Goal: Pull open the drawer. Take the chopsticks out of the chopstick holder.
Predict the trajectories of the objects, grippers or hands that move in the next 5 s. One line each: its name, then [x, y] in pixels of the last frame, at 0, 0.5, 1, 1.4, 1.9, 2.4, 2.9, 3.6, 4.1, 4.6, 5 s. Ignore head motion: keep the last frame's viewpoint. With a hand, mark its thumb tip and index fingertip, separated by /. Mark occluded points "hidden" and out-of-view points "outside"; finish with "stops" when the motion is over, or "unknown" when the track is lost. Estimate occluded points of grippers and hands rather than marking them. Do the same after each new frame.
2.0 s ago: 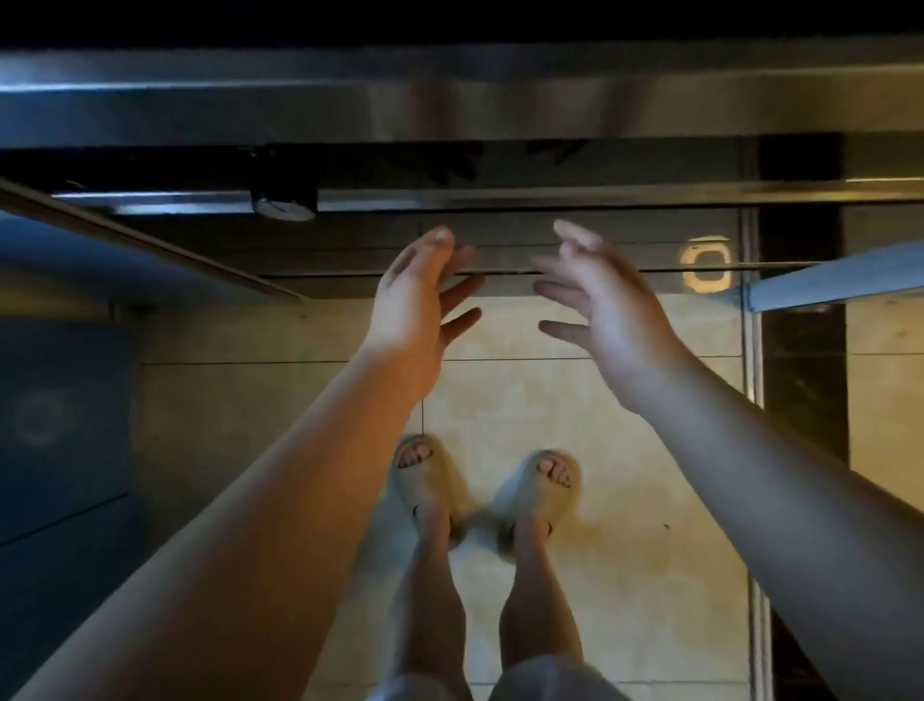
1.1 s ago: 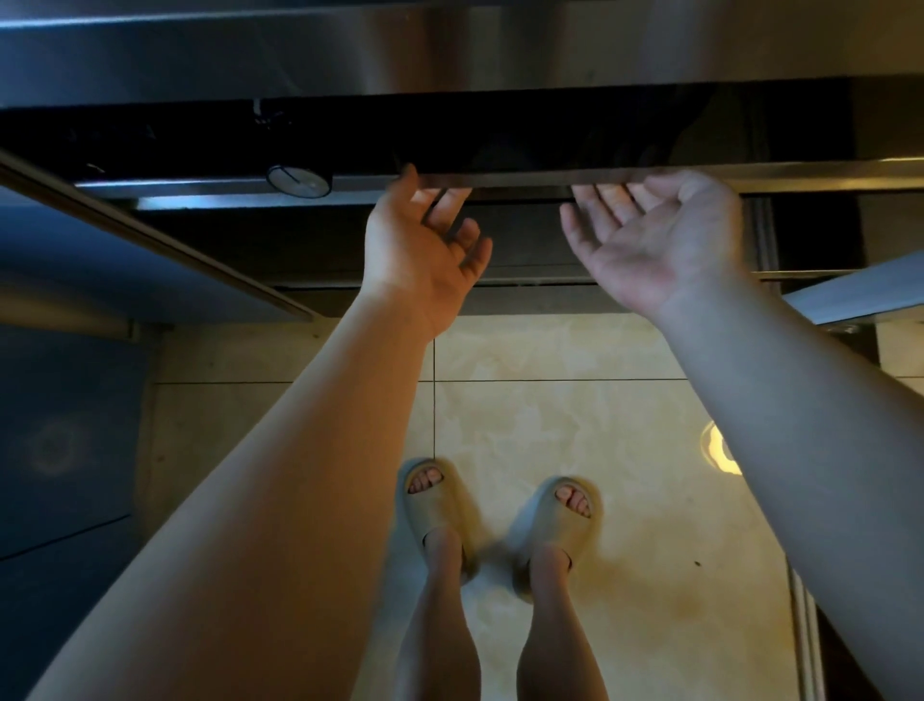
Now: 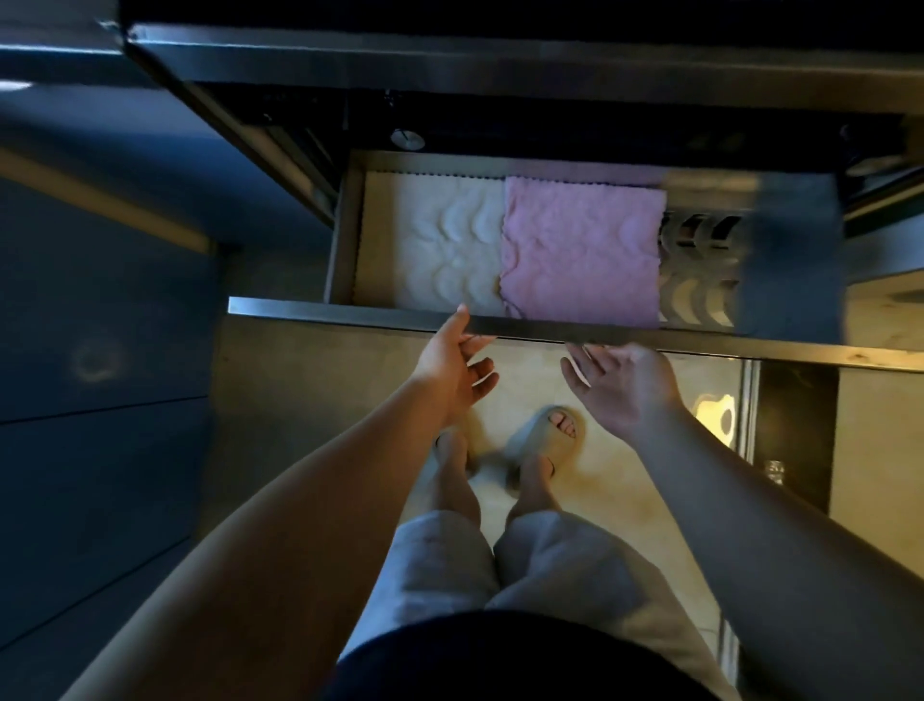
metal drawer lined with cloths: [577, 267] [576, 289] stops
left hand: [470, 307]/[493, 337] [471, 359]/[478, 388] [420, 477]/[416, 453] [263, 663]/[193, 601] outside outside outside outside outside outside outside
right hand: [599, 355]/[586, 333] [610, 377]/[591, 372] [528, 420]/[511, 404] [332, 647]/[254, 576] outside outside outside outside outside outside outside

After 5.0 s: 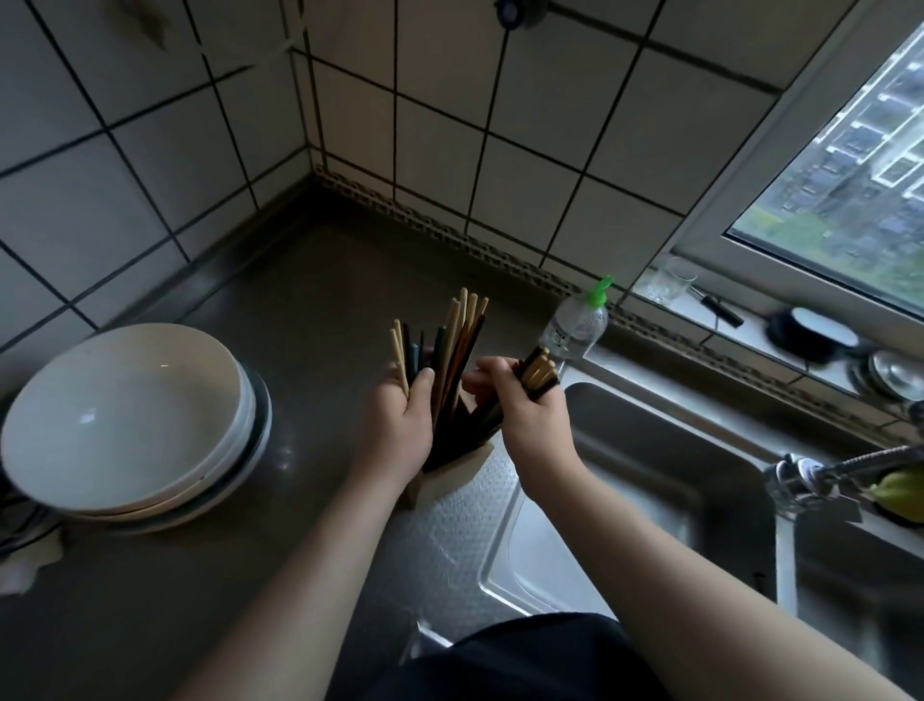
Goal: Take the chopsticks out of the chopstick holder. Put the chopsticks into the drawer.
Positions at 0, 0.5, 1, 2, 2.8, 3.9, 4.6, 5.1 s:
small bunch of wooden and black chopsticks: [406, 387] [405, 382] [399, 380] outside hidden hidden outside outside
large bunch of wooden and dark chopsticks: [498, 402] [530, 405] [546, 397] outside hidden hidden outside outside
left hand: [425, 368]/[436, 383] [418, 366]/[432, 344] [412, 361]/[409, 314] outside unknown
right hand: [497, 360]/[477, 364] [542, 363]/[528, 338] [578, 348]/[558, 329] unknown

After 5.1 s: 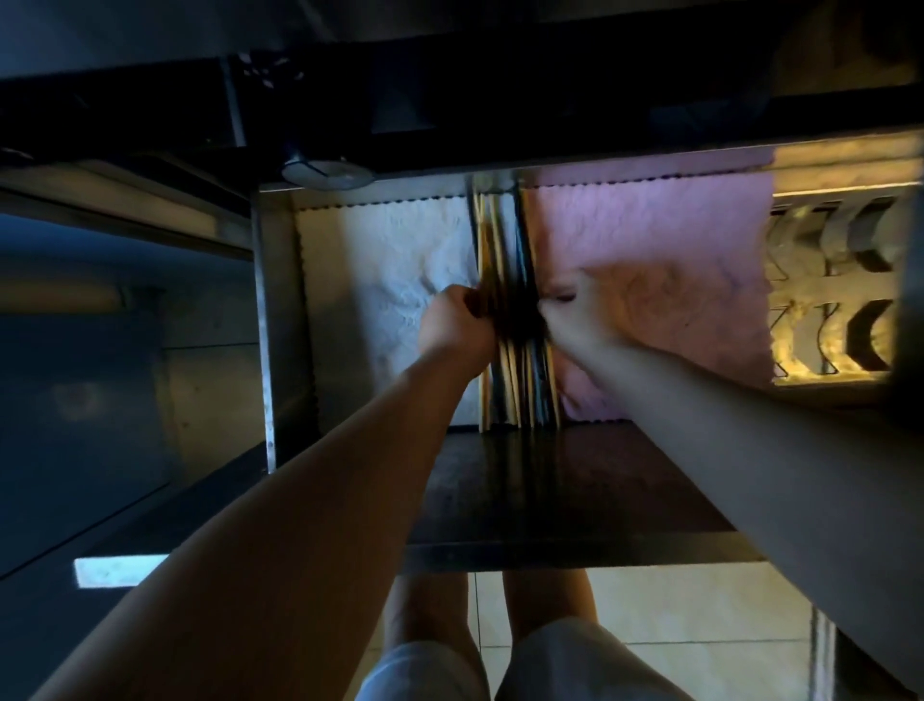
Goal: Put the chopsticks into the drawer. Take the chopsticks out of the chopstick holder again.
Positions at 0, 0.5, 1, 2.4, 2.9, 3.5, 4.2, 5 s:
left hand: [489, 313]/[490, 317] [502, 393]/[455, 341] outside/[313, 499] unknown
right hand: [539, 310]/[541, 295] [595, 342]/[606, 311] outside/[682, 477] unknown

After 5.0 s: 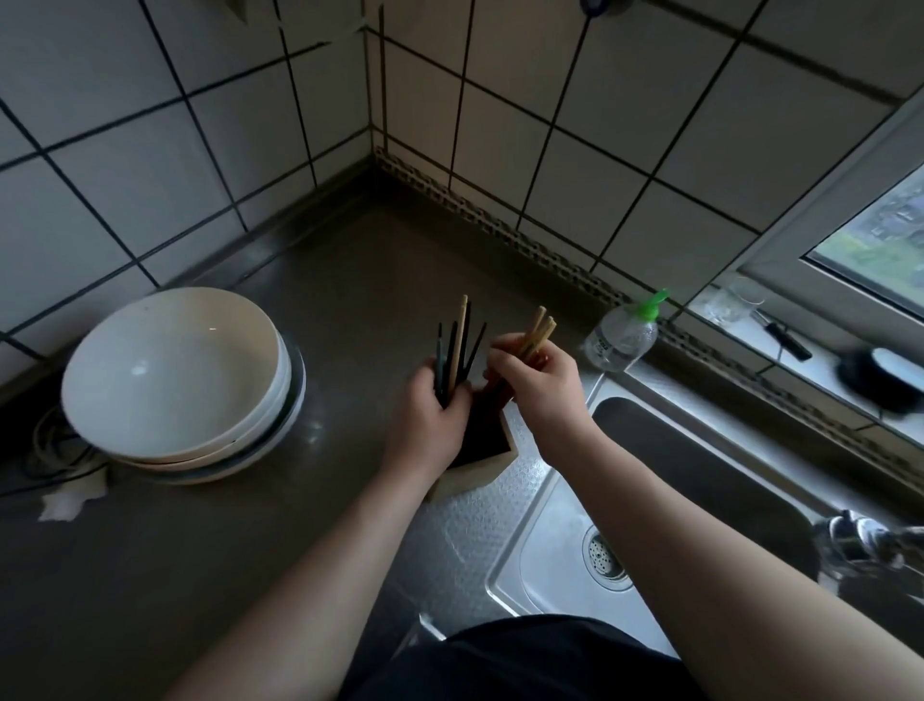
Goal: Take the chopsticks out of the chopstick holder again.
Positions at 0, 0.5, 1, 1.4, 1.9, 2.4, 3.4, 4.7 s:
small bunch of teal, black and wooden chopsticks: [450, 376] [440, 379] [431, 373] [441, 385] [429, 371] [429, 347] outside hidden
bunch of red and wooden chopsticks: [513, 371] [526, 383] [537, 395] [525, 406] [542, 397] [657, 383] hidden hidden
left hand: [467, 380]/[464, 378] [455, 367]/[467, 381] [444, 363]/[460, 360] [450, 376]/[465, 365] [444, 372]/[460, 360] [441, 332]/[453, 314] unknown
right hand: [495, 355]/[491, 349] [511, 364]/[494, 371] [531, 368]/[511, 364] [503, 390]/[497, 383] [542, 370]/[520, 368] [690, 333]/[655, 322] unknown

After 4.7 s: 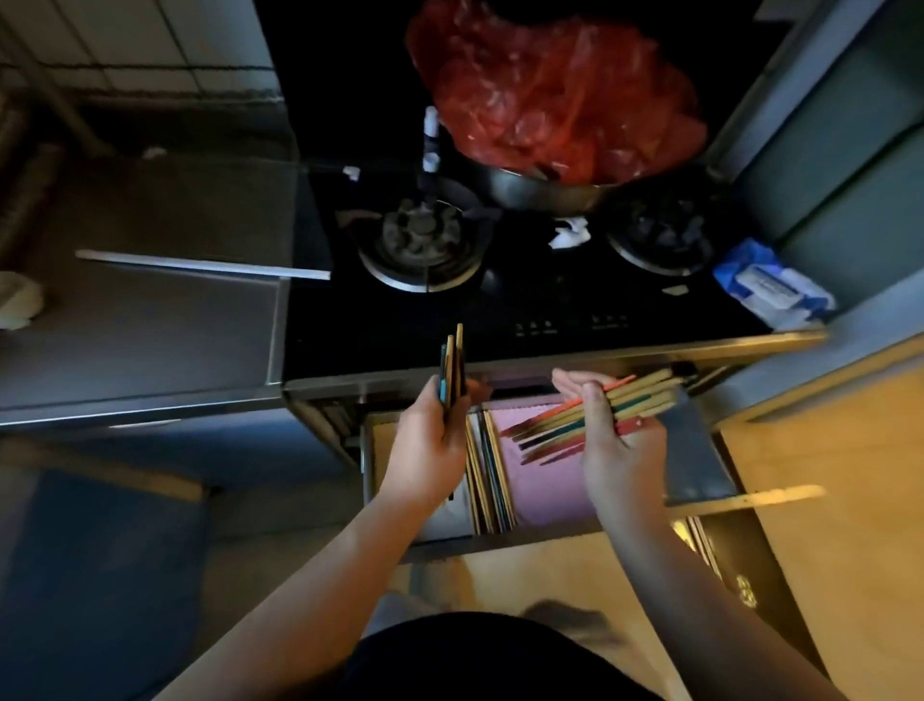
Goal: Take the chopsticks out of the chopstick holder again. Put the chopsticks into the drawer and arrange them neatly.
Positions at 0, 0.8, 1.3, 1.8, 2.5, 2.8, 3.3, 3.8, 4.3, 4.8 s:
small bunch of teal, black and wooden chopsticks: [452, 397] [476, 456] [469, 467] [465, 469] [468, 469] [468, 469] hidden hidden hidden hidden
bunch of red and wooden chopsticks: [592, 416] [525, 443] [515, 454] [508, 463] [507, 463] [508, 463] hidden hidden hidden hidden
left hand: [465, 400]/[481, 387] [487, 444]/[490, 440] [474, 463]/[471, 462] [466, 475]/[454, 468] [456, 478]/[458, 482] [462, 481]/[460, 482] [458, 469]/[460, 478] [473, 466]/[474, 464] [477, 464]/[476, 470] [458, 462]/[461, 465]
right hand: [588, 391]/[566, 378] [516, 430]/[517, 443] unknown

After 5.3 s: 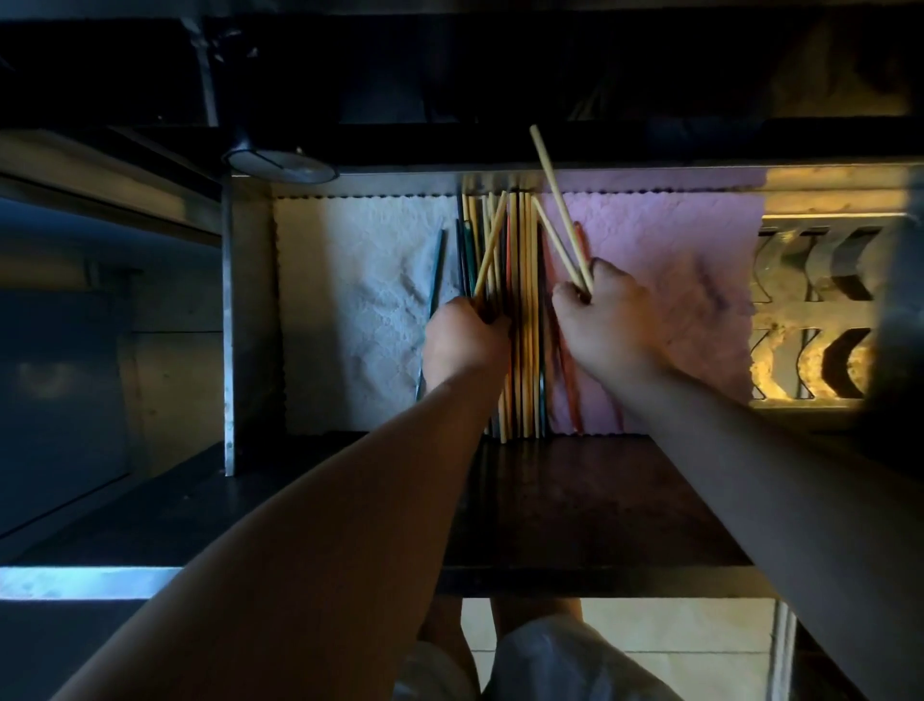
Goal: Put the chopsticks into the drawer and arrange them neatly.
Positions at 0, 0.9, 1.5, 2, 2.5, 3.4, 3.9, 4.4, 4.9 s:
few light wooden chopsticks: [475, 306] [435, 325] [465, 316] [433, 318] [435, 319] [454, 308] [466, 304] [470, 306] [448, 319]
few long light wooden chopsticks: [586, 286] [558, 293] [572, 294] [542, 288] [535, 287] [591, 294] [582, 297] [585, 296] [579, 300]
left hand: [505, 311]/[486, 312] [451, 310]/[460, 318] [491, 309]/[479, 321] [440, 308]/[445, 323] [446, 312]/[448, 328] [470, 316]/[479, 316] [475, 302]/[475, 300] [482, 300]/[478, 310] [470, 307]/[468, 321]
right hand: [563, 277]/[568, 293] [522, 287]/[526, 291] [548, 284]/[555, 294] [503, 293]/[526, 284] [502, 293]/[531, 296] [556, 279]/[559, 286] [547, 280]/[544, 281] [552, 280]/[551, 286] [552, 266]/[548, 299]

